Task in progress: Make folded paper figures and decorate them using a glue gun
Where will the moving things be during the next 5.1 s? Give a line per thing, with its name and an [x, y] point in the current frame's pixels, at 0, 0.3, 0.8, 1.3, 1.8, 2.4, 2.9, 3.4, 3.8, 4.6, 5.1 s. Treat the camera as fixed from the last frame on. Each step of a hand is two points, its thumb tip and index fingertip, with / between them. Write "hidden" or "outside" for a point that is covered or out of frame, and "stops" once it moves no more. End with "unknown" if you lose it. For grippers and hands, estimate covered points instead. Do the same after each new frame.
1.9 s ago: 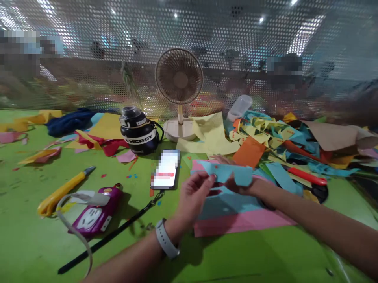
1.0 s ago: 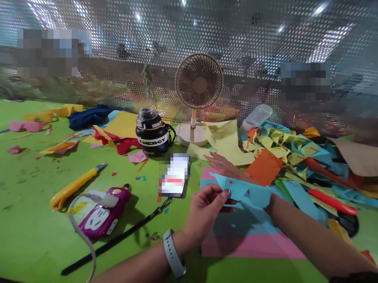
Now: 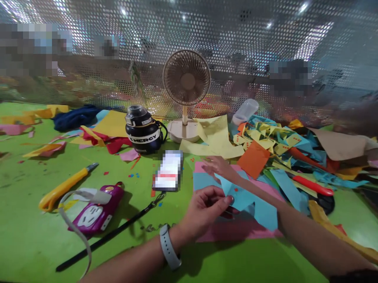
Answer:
light blue folded paper figure: [248, 202] [236, 193] [240, 193] [239, 194] [241, 195] [231, 186] [225, 184] [227, 183] [227, 184] [227, 186] [230, 187]
left hand: [235, 198]/[228, 199] [231, 193]/[224, 195] [228, 191]/[221, 193] [229, 191]/[221, 192] [229, 192]/[220, 193] [222, 186]/[214, 186] [222, 186]/[214, 186] [226, 189]/[218, 190] [226, 189]/[217, 190] stops
right hand: [202, 166]/[200, 162] [190, 165]/[191, 156] [195, 157]/[192, 153] [194, 164]/[193, 155] [205, 156]/[200, 153] [259, 155]/[241, 160] [234, 183]/[225, 172] [230, 182]/[234, 186] [236, 177]/[233, 179] [237, 191]/[232, 190] [239, 187]/[235, 190]

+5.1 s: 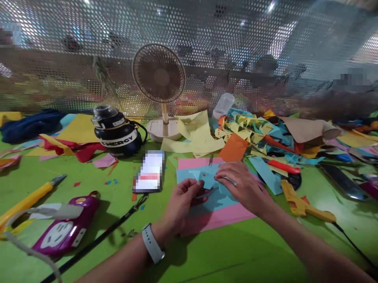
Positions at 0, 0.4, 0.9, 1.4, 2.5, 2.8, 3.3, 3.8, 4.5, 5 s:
light blue folded paper figure: [210, 178] [199, 170] [199, 170] [201, 171] [198, 174] [201, 173] [205, 174] [204, 175] stops
left hand: [206, 182]/[199, 186] [192, 171]/[186, 173] [192, 172]/[186, 174] [194, 174]/[189, 176] [201, 178]/[197, 182] [202, 179]/[196, 182] [205, 180]/[201, 182] [205, 180]/[200, 183] [203, 179]/[198, 183] [204, 179]/[198, 185]
right hand: [218, 177]/[215, 180] [209, 201]/[208, 188] [210, 193]/[205, 183] [226, 171]/[216, 174] [201, 185]/[194, 171] [208, 175]/[199, 166] [211, 171]/[207, 156] [211, 173]/[206, 157] [208, 175]/[204, 159] [208, 175]/[204, 160]

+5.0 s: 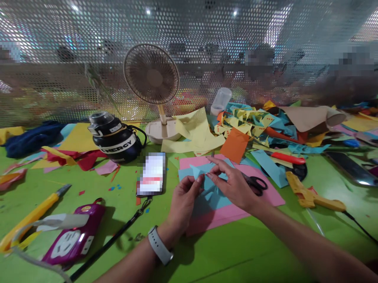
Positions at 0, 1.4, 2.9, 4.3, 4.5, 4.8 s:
light blue folded paper figure: [204, 175] [206, 182] [216, 174] [211, 172] [212, 172] [210, 166]
yellow glue gun: [305, 194] [305, 194] [305, 194] [316, 184] [315, 182] [311, 175]
left hand: [205, 178]/[200, 184] [194, 174]/[197, 181] [206, 180]/[203, 181] [204, 177]/[200, 178] [204, 177]/[200, 178] [198, 172]/[194, 172]
right hand: [210, 174]/[205, 159] [213, 182]/[212, 176] [230, 168]/[225, 159] [318, 189]/[319, 183] unknown

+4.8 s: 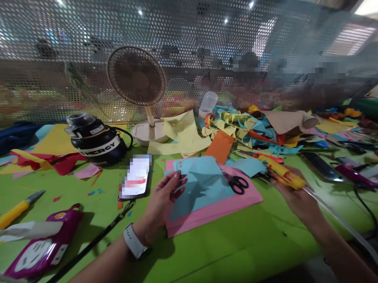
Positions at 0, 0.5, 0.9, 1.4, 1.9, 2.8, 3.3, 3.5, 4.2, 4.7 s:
light blue folded paper figure: [193, 167] [225, 144] [191, 119] [193, 163] [194, 164] [196, 164] [196, 164] [195, 165] [187, 161] [177, 152]
yellow glue gun: [282, 173] [260, 162] [296, 149] [233, 164] [225, 168] [215, 174] [213, 178] [212, 180] [268, 182] [265, 185]
light blue paper offcut: [248, 167] [233, 179] [221, 189] stops
tiny red paper dot: hidden hidden hidden [185, 161] [185, 162] [187, 162] [187, 162] [187, 162] [178, 160] [166, 153]
left hand: [181, 173]/[177, 173] [210, 155]/[208, 155] [187, 128]/[183, 131] [188, 167]/[186, 169] [186, 168]/[186, 170] [187, 169]/[187, 171] [188, 170]/[188, 172] [189, 170]/[188, 171] [180, 167]/[177, 167] [168, 161]/[166, 162]
right hand: [273, 178]/[278, 170] [251, 168]/[250, 159] [273, 155]/[272, 152] [225, 173]/[219, 174] unknown

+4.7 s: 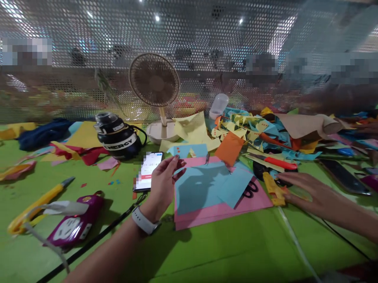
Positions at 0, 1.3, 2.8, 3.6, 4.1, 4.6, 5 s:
light blue folded paper figure: [188, 151] [170, 146] [172, 149] [167, 147] [170, 148] [170, 149] [196, 165]
tiny red paper dot: [178, 151] [160, 147] [163, 151] [157, 149] [160, 150] [161, 151] [189, 163]
left hand: [180, 159]/[177, 160] [161, 155]/[159, 156] [165, 158]/[161, 158] [159, 156]/[157, 157] [161, 156]/[159, 158] [163, 157]/[160, 159] [191, 169]/[190, 171]
right hand: [284, 193]/[273, 178] [183, 151]/[180, 152] [212, 152]/[203, 156] [176, 157]/[176, 157] unknown

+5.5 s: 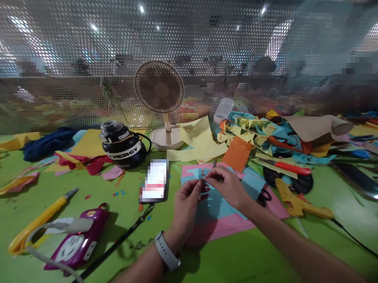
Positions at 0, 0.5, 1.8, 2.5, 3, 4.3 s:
light blue folded paper figure: [207, 176] [207, 177] [210, 179] [208, 181] [211, 180] [211, 193]
tiny red paper dot: [203, 174] [203, 174] [204, 175] [203, 179] [205, 177] [199, 187]
tiny red paper dot: [205, 178] [206, 177] [206, 179] hidden hidden [198, 191]
left hand: [205, 182]/[205, 184] [205, 183]/[204, 185] [205, 184]/[204, 185] [208, 184]/[204, 191] [205, 183]/[204, 186] [214, 194]/[210, 197]
right hand: [206, 178]/[207, 179] [209, 177]/[208, 176] [213, 173]/[212, 171] [210, 177]/[207, 173] [212, 175]/[208, 170] [239, 175]/[235, 182]

